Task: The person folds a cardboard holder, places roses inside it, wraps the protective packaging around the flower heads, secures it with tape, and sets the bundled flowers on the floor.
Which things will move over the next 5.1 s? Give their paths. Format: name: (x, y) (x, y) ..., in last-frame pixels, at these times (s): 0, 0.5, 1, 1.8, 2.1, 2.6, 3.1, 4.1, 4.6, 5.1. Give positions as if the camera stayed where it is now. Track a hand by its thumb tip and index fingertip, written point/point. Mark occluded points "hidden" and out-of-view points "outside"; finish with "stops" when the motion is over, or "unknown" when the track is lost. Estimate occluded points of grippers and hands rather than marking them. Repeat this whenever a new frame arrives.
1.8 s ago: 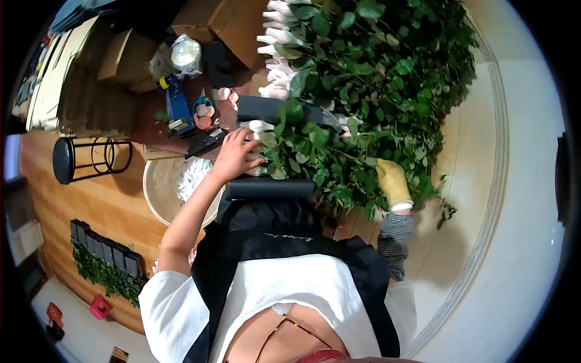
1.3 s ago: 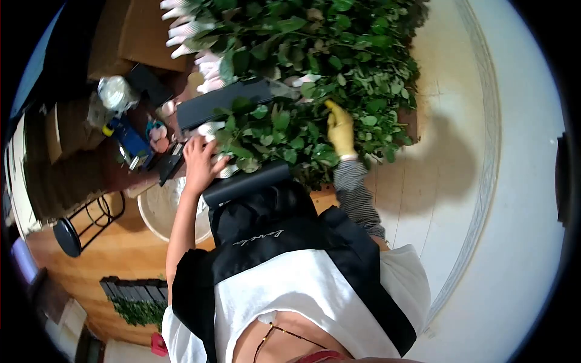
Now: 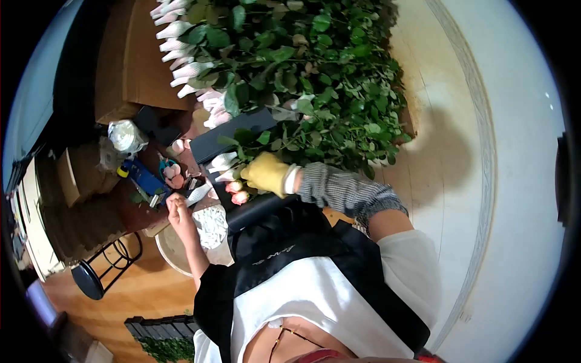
white mesh bud sleeve: (227, 176) (206, 182) hidden hidden hidden hidden hidden hidden hidden hidden
white mesh bud sleeve: (222, 159) (222, 159) (227, 161) (189, 228) hidden hidden hidden hidden hidden hidden
left hand: (186, 199)/(192, 201) (192, 190)/(196, 193) (215, 173)/(214, 175) (184, 231)/(182, 234) (197, 218)/(198, 219) (230, 192)/(228, 191) (224, 193)/(223, 191) (248, 190)/(245, 190) (211, 185)/(208, 184) (231, 177)/(213, 169)
right hand: (249, 183)/(250, 178) (246, 167)/(246, 165) (243, 154)/(245, 153) (243, 155)/(244, 151) (240, 179)/(237, 171) (248, 196)/(245, 183) (244, 196)/(243, 182) (239, 171)/(236, 164) (241, 174)/(231, 166) (243, 175)/(231, 165)

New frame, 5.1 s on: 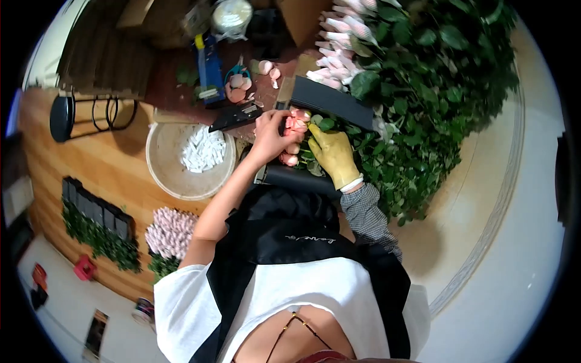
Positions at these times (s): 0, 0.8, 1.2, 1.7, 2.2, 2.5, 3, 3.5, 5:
black corrugated wrapping sheet: (298, 179) (298, 179) (334, 177) (305, 148) (319, 156) (320, 163) (343, 184) (381, 204) (417, 213)
small brown cardboard piece: hidden hidden hidden hidden outside (278, 152) (287, 148) (317, 149) (317, 138)
left hand: (298, 135)/(287, 115) (292, 129)/(282, 112) (292, 126)/(281, 111) (171, 31)/(164, 29) (149, 10)/(124, 1) (270, 157)/(261, 134) (284, 141)/(290, 133) (298, 136)/(287, 133) (304, 185)/(308, 153)
right hand: (313, 142)/(312, 126) (335, 193)/(327, 178) (385, 225)/(371, 195) (312, 149)/(313, 116) (316, 149)/(317, 124) (318, 144)/(315, 122) (322, 139)/(324, 121) (354, 145)/(357, 128) (331, 155)/(331, 129)

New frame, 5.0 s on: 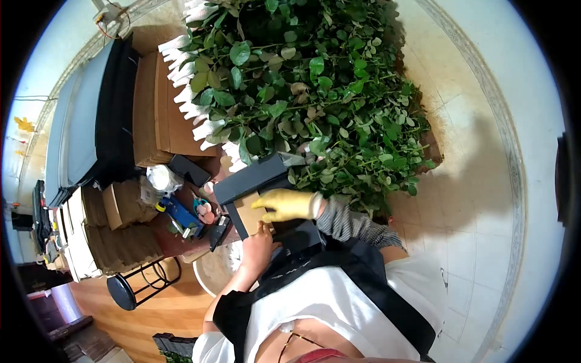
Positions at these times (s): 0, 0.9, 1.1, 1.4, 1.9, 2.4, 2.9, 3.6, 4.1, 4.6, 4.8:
black corrugated wrapping sheet: (287, 227) (282, 209) (282, 243) stops
long-stemmed pink rose: hidden (291, 139) (240, 217) (264, 234) stops
pair of long-stemmed pink roses: hidden hidden hidden hidden hidden (227, 206) (258, 192) hidden hidden hidden hidden
long-stemmed pink rose: hidden hidden hidden hidden hidden hidden hidden hidden (187, 70) (179, 54) (207, 189)
left hand: (279, 244)/(263, 223) (277, 242)/(265, 228) (279, 241)/(262, 228) (258, 231)/(261, 226) (268, 237)/(263, 231) (265, 233)/(262, 231) (261, 229)/(256, 218) (259, 231)/(256, 221) (257, 232)/(249, 216) (257, 232)/(250, 212) (257, 231)/(247, 211)
right hand: (265, 217)/(250, 202) (364, 101)/(354, 95) (335, 145)/(332, 148) (333, 204)/(327, 202) (293, 108)/(281, 96) (335, 159)/(322, 154) (357, 178)/(344, 170) (328, 190)/(321, 183) (280, 67)/(277, 58) (329, 51)/(309, 34) (323, 119)/(311, 120)

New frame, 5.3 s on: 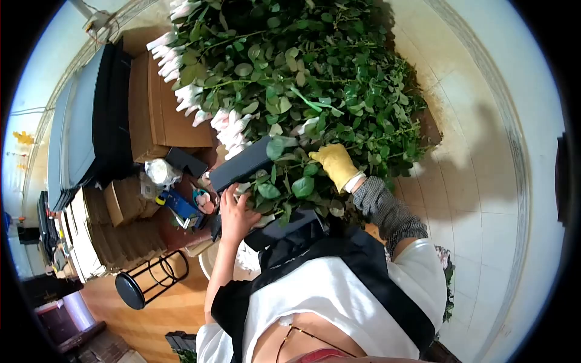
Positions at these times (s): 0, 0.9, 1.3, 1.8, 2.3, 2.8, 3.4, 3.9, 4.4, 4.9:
long-stemmed pink rose: hidden hidden hidden hidden (183, 0) (233, 189) (240, 185) (234, 188) stops
white mesh bud sleeve: hidden hidden hidden hidden hidden hidden hidden (251, 213) (251, 213) (215, 224)
left hand: (255, 214)/(247, 195) (257, 216)/(246, 198) (257, 215)/(246, 198) (258, 216)/(246, 198) (258, 215)/(246, 198) (257, 214)/(244, 197) (252, 216)/(241, 199) (256, 223)/(250, 225) (227, 221)/(224, 222) (205, 225)/(210, 226)
right hand: (322, 158)/(314, 155) (286, 95)/(275, 84) (295, 84)/(280, 73) (262, 9)/outside outside (318, 106)/(301, 107) (311, 147)/(308, 141) (277, 215)/(278, 210) (263, 211)/(264, 203) (256, 209)/(254, 202)

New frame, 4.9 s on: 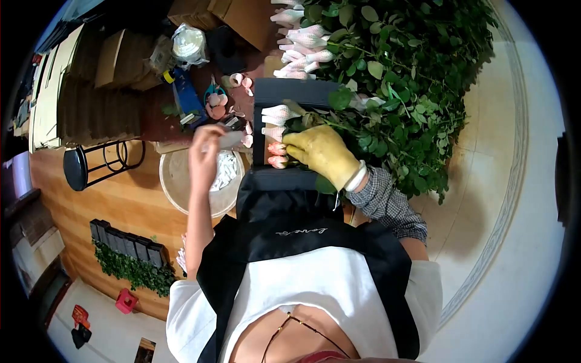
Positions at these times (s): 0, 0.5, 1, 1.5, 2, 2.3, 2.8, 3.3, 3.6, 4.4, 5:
long-stemmed pink rose: (275, 120) (279, 133) (278, 133) (278, 133) (278, 133) (278, 133) (278, 133) (278, 133) (278, 133) (276, 125) (275, 126)
long-stemmed pink rose: (278, 112) (278, 112) (293, 115) (287, 114) (284, 115) (279, 114) stops
white mesh bud sleeve: (273, 132) (216, 120) hidden hidden hidden hidden hidden hidden hidden hidden hidden
white mesh bud sleeve: (276, 112) (276, 112) (291, 115) (290, 114) (220, 134) hidden hidden hidden hidden hidden hidden
left hand: (219, 135)/(224, 139) (207, 121)/(205, 126) (275, 119)/(267, 122) (270, 127)/(259, 127) (215, 147)/(210, 150) (201, 169)/(191, 164) (259, 151)/(261, 144) (260, 152)/(261, 145) (276, 162)/(274, 148) (266, 133)/(256, 120) (274, 132)/(266, 121)
right hand: (291, 150)/(291, 141) (300, 133)/(302, 138) (306, 120)/(304, 123) (304, 123)/(302, 124) (308, 121)/(312, 118) (296, 144)/(295, 132) (290, 160)/(293, 150) (284, 166)/(291, 155) (291, 154)/(295, 143) (289, 140)/(296, 131) (290, 127)/(282, 112)

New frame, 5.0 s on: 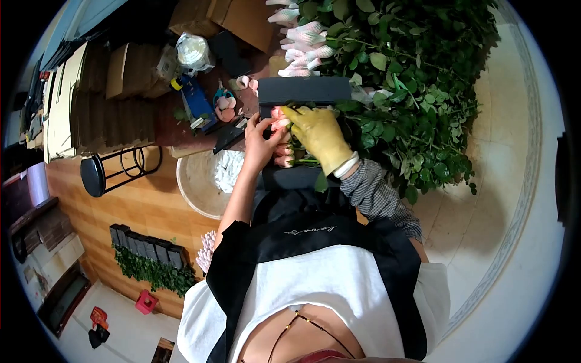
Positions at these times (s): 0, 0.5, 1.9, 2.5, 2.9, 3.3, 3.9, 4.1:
black corrugated wrapping sheet: (296, 179) (296, 179) (296, 179) (296, 179) (296, 179) (290, 164) (301, 168) (298, 150)
small brown cardboard piece: hidden hidden (241, 118) (294, 139) (293, 138) (292, 136) (294, 141) (295, 121)
left hand: (282, 131)/(274, 120) (247, 133)/(247, 126) (237, 125)/(235, 109) (299, 162)/(296, 120) (299, 162)/(295, 120) (292, 152)/(293, 120) (297, 156)/(296, 120) (286, 128)/(290, 112)
right hand: (295, 125)/(286, 110) (289, 155)/(286, 140) (295, 156)/(293, 142) (297, 129)/(303, 122) (329, 201)/(314, 189) (329, 174)/(319, 165) (311, 175)/(319, 168) (309, 140)/(315, 125)

